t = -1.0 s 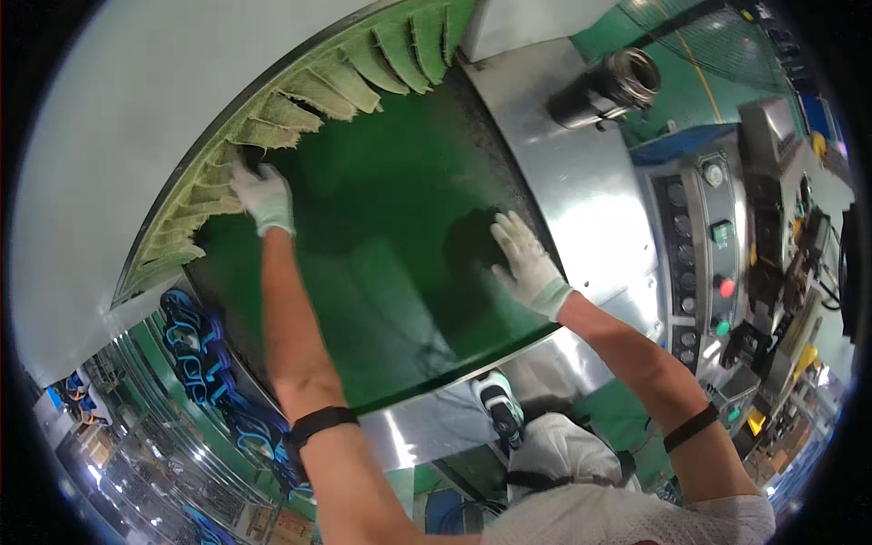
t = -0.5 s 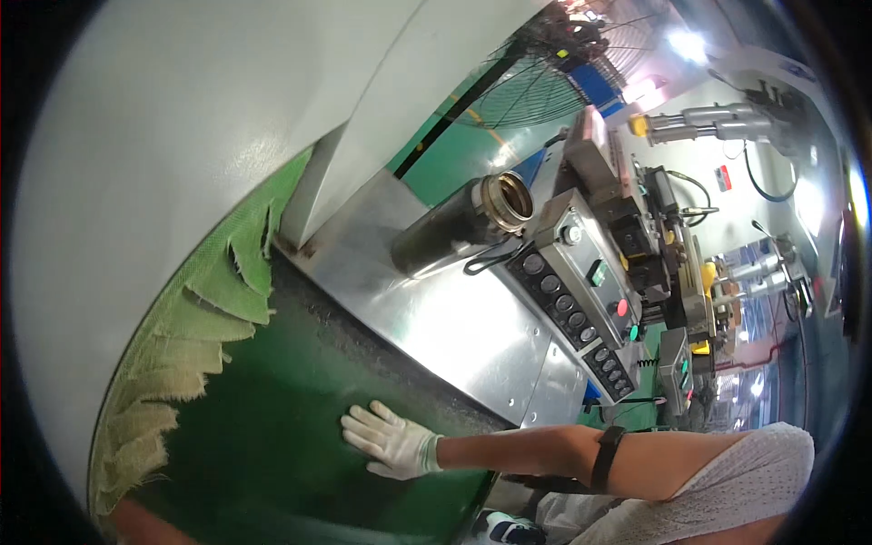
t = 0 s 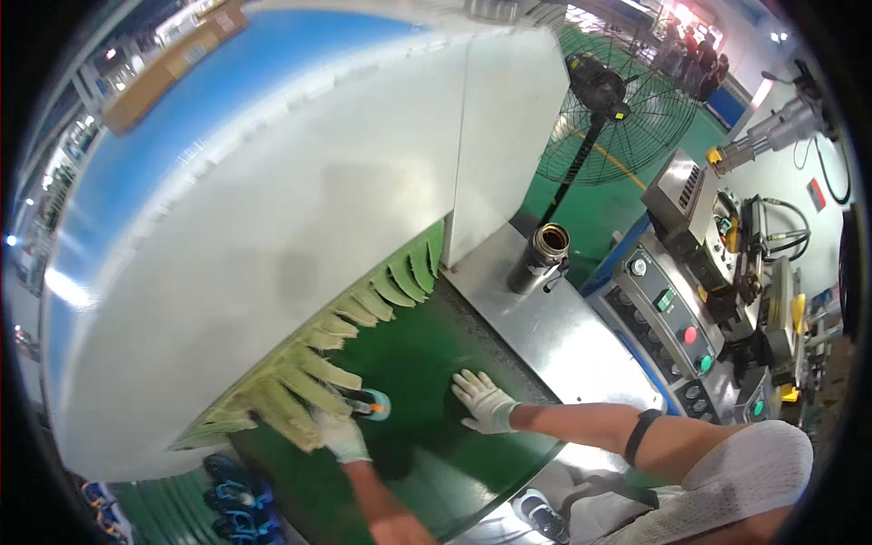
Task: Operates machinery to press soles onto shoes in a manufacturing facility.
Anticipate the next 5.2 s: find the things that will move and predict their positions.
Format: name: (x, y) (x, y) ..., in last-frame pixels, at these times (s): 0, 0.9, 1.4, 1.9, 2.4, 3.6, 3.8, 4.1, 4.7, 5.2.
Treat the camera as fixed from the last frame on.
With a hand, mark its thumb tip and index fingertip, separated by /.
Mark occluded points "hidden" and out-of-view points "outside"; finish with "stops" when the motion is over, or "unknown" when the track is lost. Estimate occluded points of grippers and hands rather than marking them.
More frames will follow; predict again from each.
turquoise sneaker with black sole and orange heel tab: (361, 405) (726, 411) (793, 407) (794, 395) (795, 389) (783, 416) (788, 412) (787, 420) (763, 457) (777, 437)
turquoise and white sneaker: hidden hidden (800, 335) (800, 335) (800, 335) (800, 335) (800, 335) (800, 335) (768, 328) (788, 350)
left hand: (338, 410)/(331, 402) (733, 413)/(739, 400) (751, 361)/(754, 338) (696, 357)/(689, 358) (685, 380)/(680, 385) (743, 390)/(739, 386) (762, 374)/(762, 363) (789, 360)/(789, 346) (762, 339)/(759, 323) (780, 352)/(776, 348)
right hand: (462, 421)/(454, 387) (719, 444)/(706, 417) (797, 430)/(784, 403) (801, 417)/(784, 391) (804, 408)/(785, 382) (787, 434)/(778, 412) (793, 429)/(780, 405) (790, 437)/(781, 415) (765, 470)/(758, 459) (779, 449)/(774, 443)

